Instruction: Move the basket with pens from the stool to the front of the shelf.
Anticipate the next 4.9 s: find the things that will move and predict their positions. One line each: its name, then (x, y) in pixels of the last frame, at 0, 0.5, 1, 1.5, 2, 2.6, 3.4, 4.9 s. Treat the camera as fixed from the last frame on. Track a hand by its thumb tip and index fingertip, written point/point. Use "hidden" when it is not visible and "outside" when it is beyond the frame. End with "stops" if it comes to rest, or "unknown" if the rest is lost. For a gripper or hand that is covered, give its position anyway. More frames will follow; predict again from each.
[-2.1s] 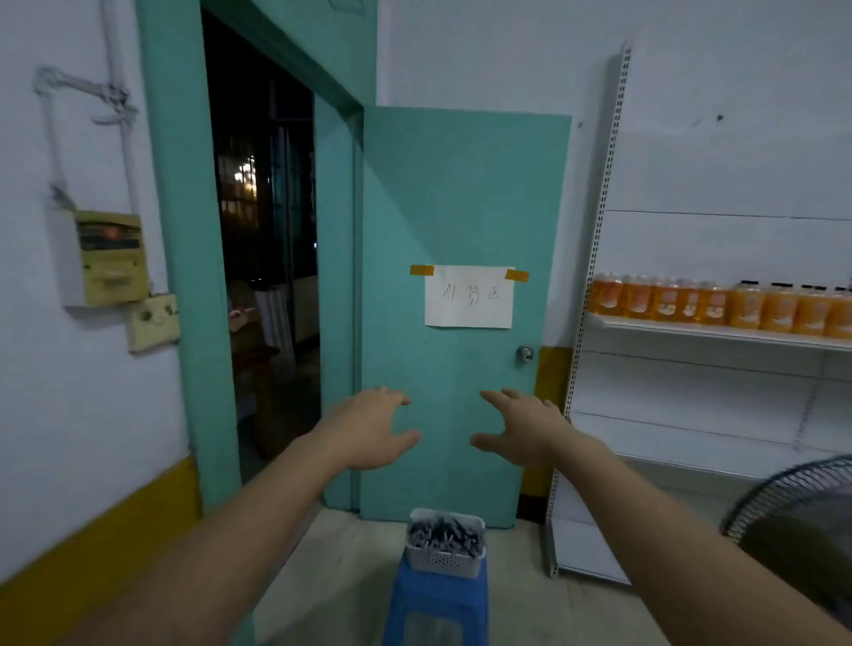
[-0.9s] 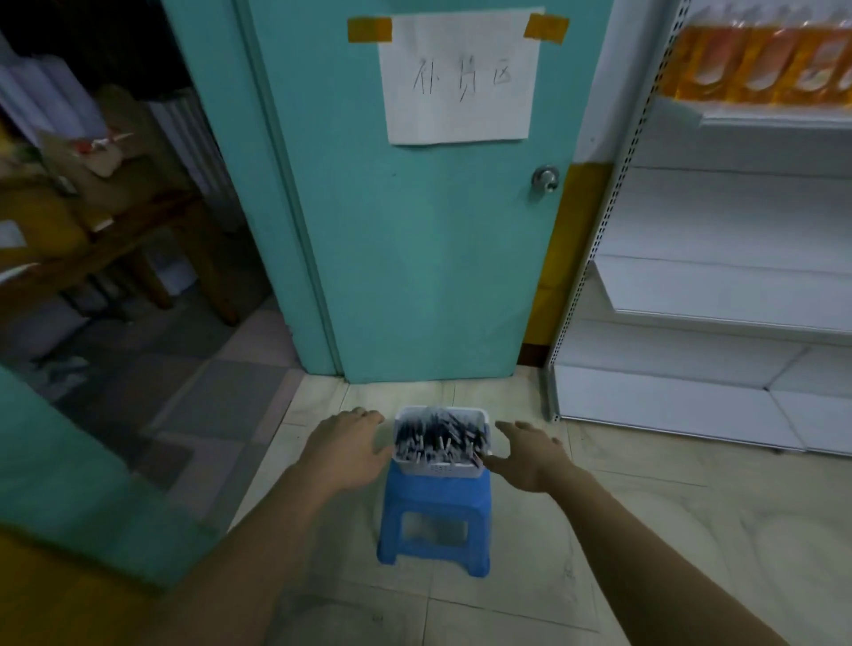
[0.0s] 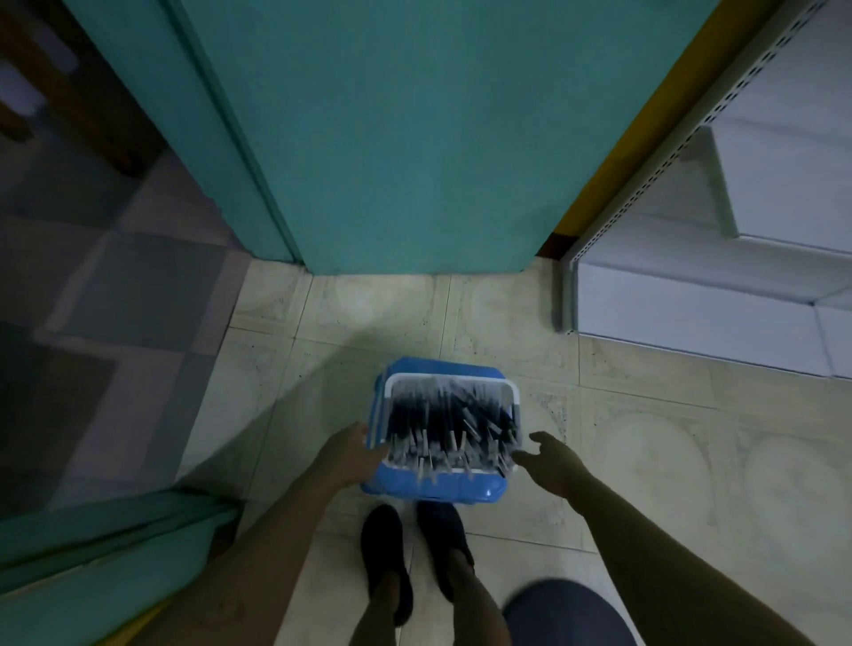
white plastic basket of pens: (449, 425) (452, 427) (456, 409) (336, 340) outside hidden hidden hidden
left hand: (389, 442)/(365, 424) (404, 406)/(401, 418) (399, 396)/(401, 413) (198, 376)/(199, 396) unknown
right hand: (509, 454)/(532, 437) (505, 417)/(505, 428) (511, 381)/(509, 392) (413, 256)/(430, 278) outside unknown

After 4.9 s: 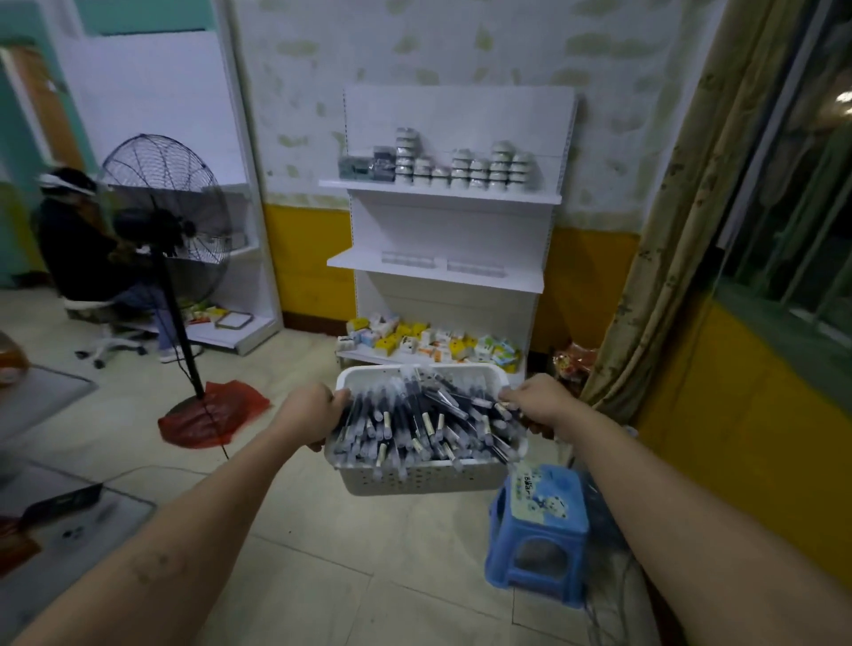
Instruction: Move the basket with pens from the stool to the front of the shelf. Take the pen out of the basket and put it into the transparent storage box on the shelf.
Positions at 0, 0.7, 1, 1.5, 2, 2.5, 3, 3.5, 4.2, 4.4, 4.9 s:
white plastic basket of pens: (426, 428) (393, 328) (400, 311) (432, 284) (435, 266) (438, 266) (464, 271) (450, 279) (454, 307) (453, 323) (447, 353)
left hand: (346, 388)/(331, 425) (354, 314)/(344, 332) (366, 298)/(356, 313) (399, 276)/(393, 289) (409, 261)/(401, 269) (419, 262)/(409, 268) (439, 268)/(434, 275) (429, 279)/(425, 281) (433, 302)/(429, 307) (433, 316)/(429, 319) (431, 350)/(426, 356)
right hand: (501, 392)/(526, 405) (443, 322)/(450, 327) (444, 308)/(449, 312) (465, 282)/(470, 283) (464, 266)/(467, 267) (466, 270)/(467, 270) (489, 271)/(491, 271) (473, 278)/(474, 277) (476, 305)/(477, 306) (474, 320)/(475, 325) (468, 353)/(469, 352)

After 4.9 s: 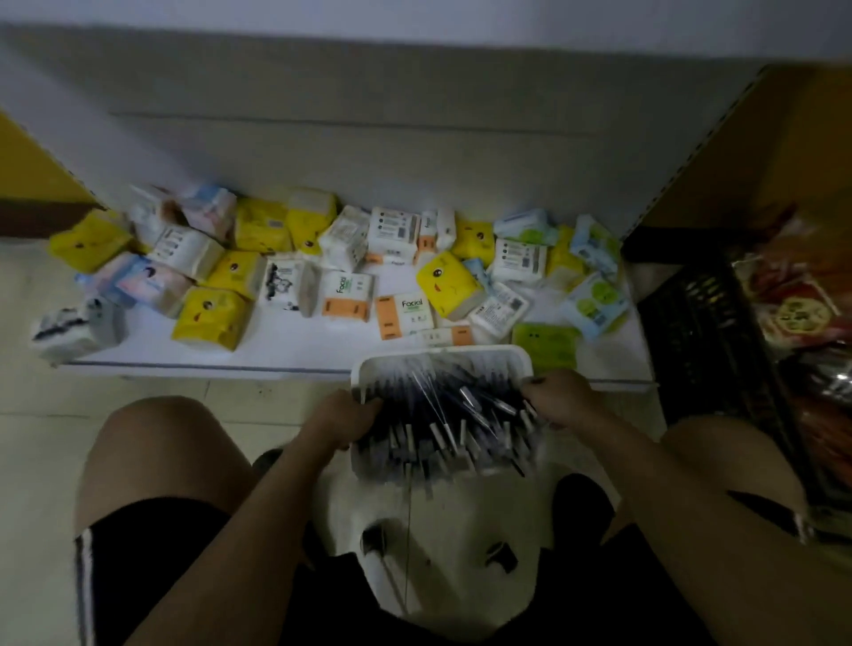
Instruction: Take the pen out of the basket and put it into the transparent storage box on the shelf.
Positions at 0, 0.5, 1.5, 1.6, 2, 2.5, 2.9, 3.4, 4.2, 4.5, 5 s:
white plastic basket of pens: (445, 412) (462, 462) (434, 457) (430, 452) (409, 440) (389, 436) stops
left hand: (379, 399)/(364, 423) (370, 460)/(355, 484) (377, 441)/(358, 441) (377, 437)/(359, 441) (366, 422)/(361, 426) (348, 422)/(342, 428) (344, 423)/(345, 428) (356, 397)/(357, 406) (361, 448)/(356, 464) (352, 440)/(350, 454) (360, 439)/(360, 443)
right hand: (527, 385)/(544, 408) (562, 448)/(582, 483) (520, 446)/(524, 474) (507, 436)/(511, 461) (466, 429)/(466, 440) (438, 435)/(437, 438) (442, 437)/(438, 441) (421, 396)/(419, 410) (395, 447)/(399, 446) (412, 442)/(413, 453) (410, 440)/(420, 433)

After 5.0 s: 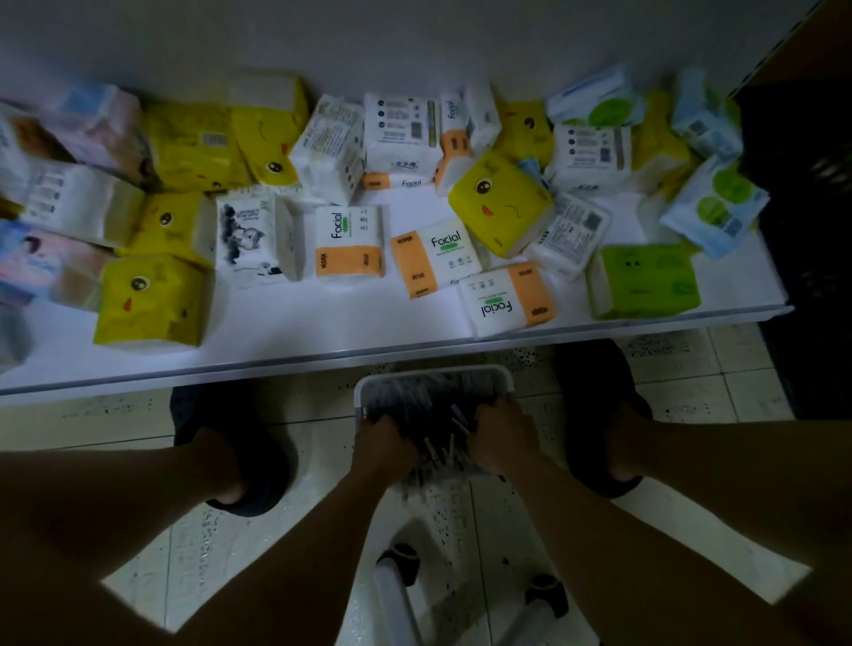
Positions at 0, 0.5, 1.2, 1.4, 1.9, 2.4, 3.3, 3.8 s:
black pen with clear cap: hidden hidden (482, 421) (483, 413) (423, 512) hidden hidden hidden
left hand: (403, 441)/(402, 444) (388, 429)/(386, 440) (389, 439)/(405, 419) (392, 412)/(401, 403) (228, 408)/(177, 440) unknown
right hand: (471, 432)/(479, 417) (484, 431)/(487, 428) (505, 454)/(499, 475) (497, 410)/(492, 452) (409, 449)/(428, 424) unknown

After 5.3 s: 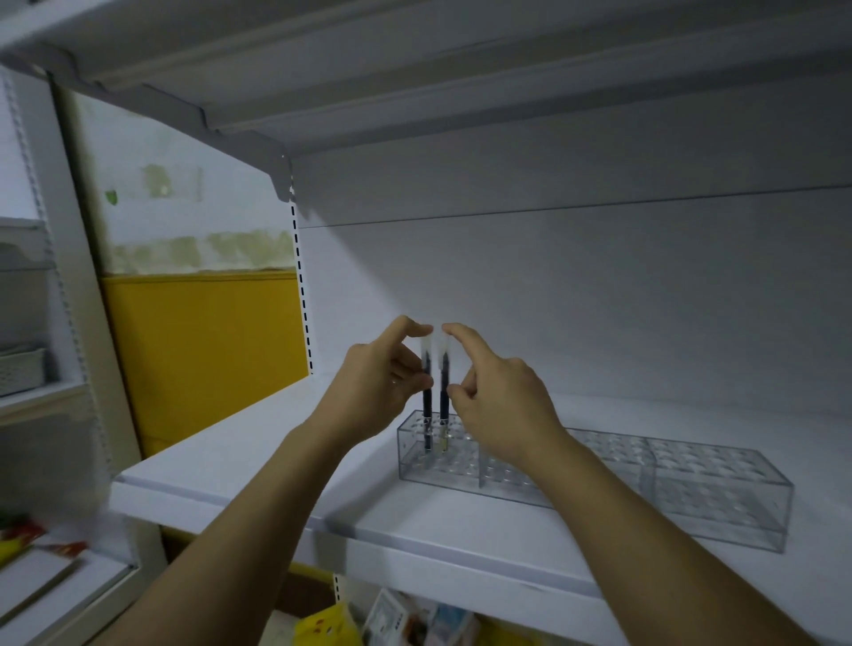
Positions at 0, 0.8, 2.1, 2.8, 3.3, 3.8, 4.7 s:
black pen with clear cap: hidden hidden hidden hidden hidden outside (403, 643)
black pen with clear cap: hidden hidden hidden hidden hidden outside (478, 637)
left hand: (430, 377)/(430, 331) (503, 513)/(488, 441) outside outside outside outside (407, 579)/(419, 572)
right hand: (451, 378)/(445, 314) (531, 536)/(537, 424) outside outside outside outside outside

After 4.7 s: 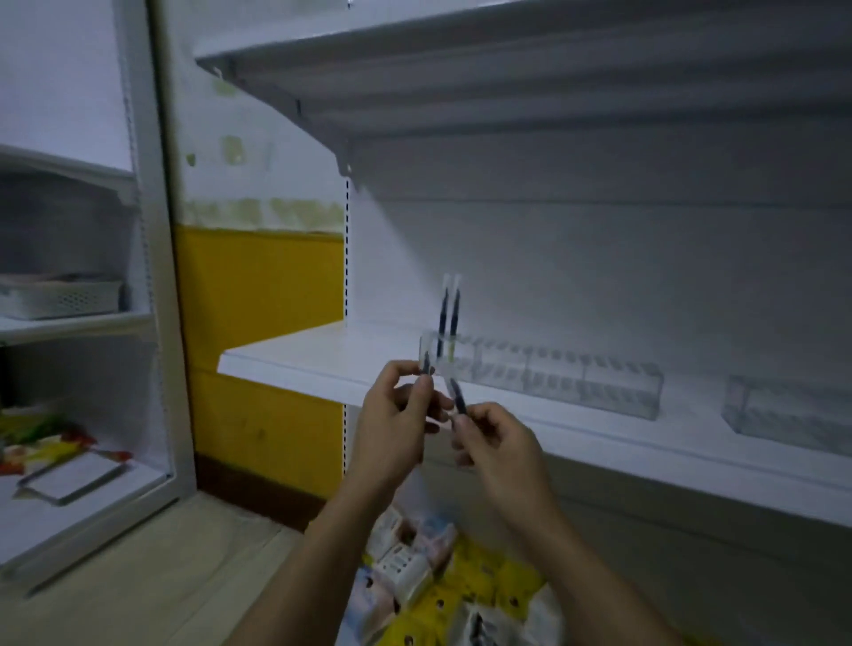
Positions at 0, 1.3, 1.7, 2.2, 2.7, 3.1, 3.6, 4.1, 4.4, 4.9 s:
black pen with clear cap: (425, 393) (435, 296) (439, 312) (438, 320) (453, 324) (453, 324) (453, 324) (453, 324) hidden hidden
black pen with clear cap: (462, 409) (465, 299) (456, 313) (450, 323) (466, 325) (466, 325) (466, 325) (466, 325) hidden hidden
transparent pen storage box: (538, 374) (538, 374) (538, 374) (538, 374) (538, 374) (562, 365) (557, 365) (557, 365) hidden hidden
left hand: (427, 375)/(434, 376) (433, 261)/(427, 233) (447, 278)/(444, 258) (440, 284)/(444, 272) (462, 339)/(433, 293) (481, 360)/(463, 330) (522, 397)/(507, 363) outside outside outside
right hand: (456, 415)/(450, 428) (468, 262)/(480, 238) (455, 277)/(463, 249) (456, 301)/(454, 261) (474, 345)/(491, 308) (541, 356)/(531, 331) (576, 408)/(578, 364) outside outside outside

